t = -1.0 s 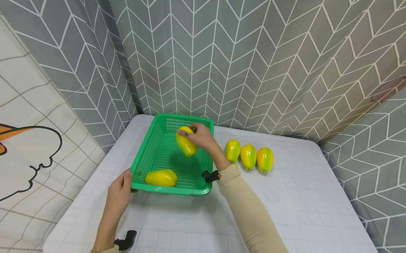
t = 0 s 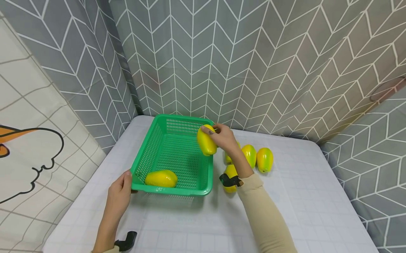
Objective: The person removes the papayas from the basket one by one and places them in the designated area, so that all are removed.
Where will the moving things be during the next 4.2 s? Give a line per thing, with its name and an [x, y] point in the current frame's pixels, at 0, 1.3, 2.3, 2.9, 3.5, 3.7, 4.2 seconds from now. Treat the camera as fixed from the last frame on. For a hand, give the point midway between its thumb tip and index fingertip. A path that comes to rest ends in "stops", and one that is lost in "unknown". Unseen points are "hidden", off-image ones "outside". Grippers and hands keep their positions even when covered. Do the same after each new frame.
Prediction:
yellow-green papaya: [206, 141] [238, 153] [249, 163] [250, 173] [249, 177] [249, 179] [248, 181]
right hand: [205, 128] [240, 141] [252, 155] [254, 163] [252, 167] [251, 169] [251, 171]

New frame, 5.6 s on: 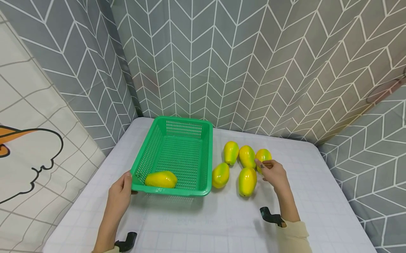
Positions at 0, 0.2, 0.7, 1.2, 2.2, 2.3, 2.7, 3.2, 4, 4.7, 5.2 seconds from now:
right hand: [260, 163] [261, 156] [248, 140] [234, 135] [199, 130] [195, 129] [186, 130] [175, 132] [162, 142] [157, 150] [150, 161]

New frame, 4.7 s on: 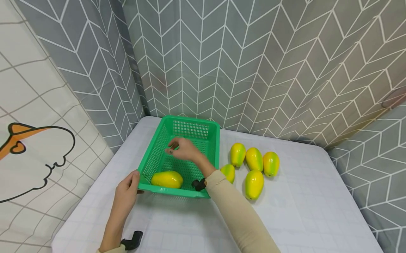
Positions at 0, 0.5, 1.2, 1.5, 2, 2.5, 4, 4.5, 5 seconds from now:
yellow-green papaya: [167, 180] [167, 180] [167, 180] [168, 180] [168, 180] [169, 173] [193, 146] [206, 145] [217, 147]
right hand: [165, 149] [157, 160] [155, 175] [155, 178] [157, 179] [159, 169] [190, 137] [204, 136] [216, 139]

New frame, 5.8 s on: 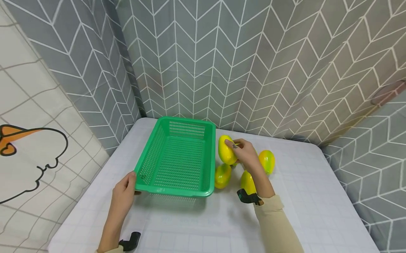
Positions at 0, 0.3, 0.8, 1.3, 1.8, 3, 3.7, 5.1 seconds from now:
yellow-green papaya: [227, 150] [234, 152] [244, 156] [254, 160] [265, 165] [272, 181] [270, 186] [269, 187]
right hand: [228, 142] [235, 144] [246, 148] [257, 152] [269, 158] [278, 173] [275, 179] [277, 180]

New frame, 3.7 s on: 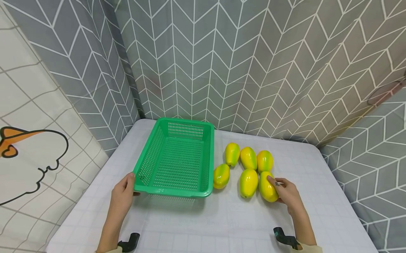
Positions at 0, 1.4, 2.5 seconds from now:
left hand: [130, 175] [131, 175] [141, 175]
right hand: [273, 179] [275, 180] [285, 171]

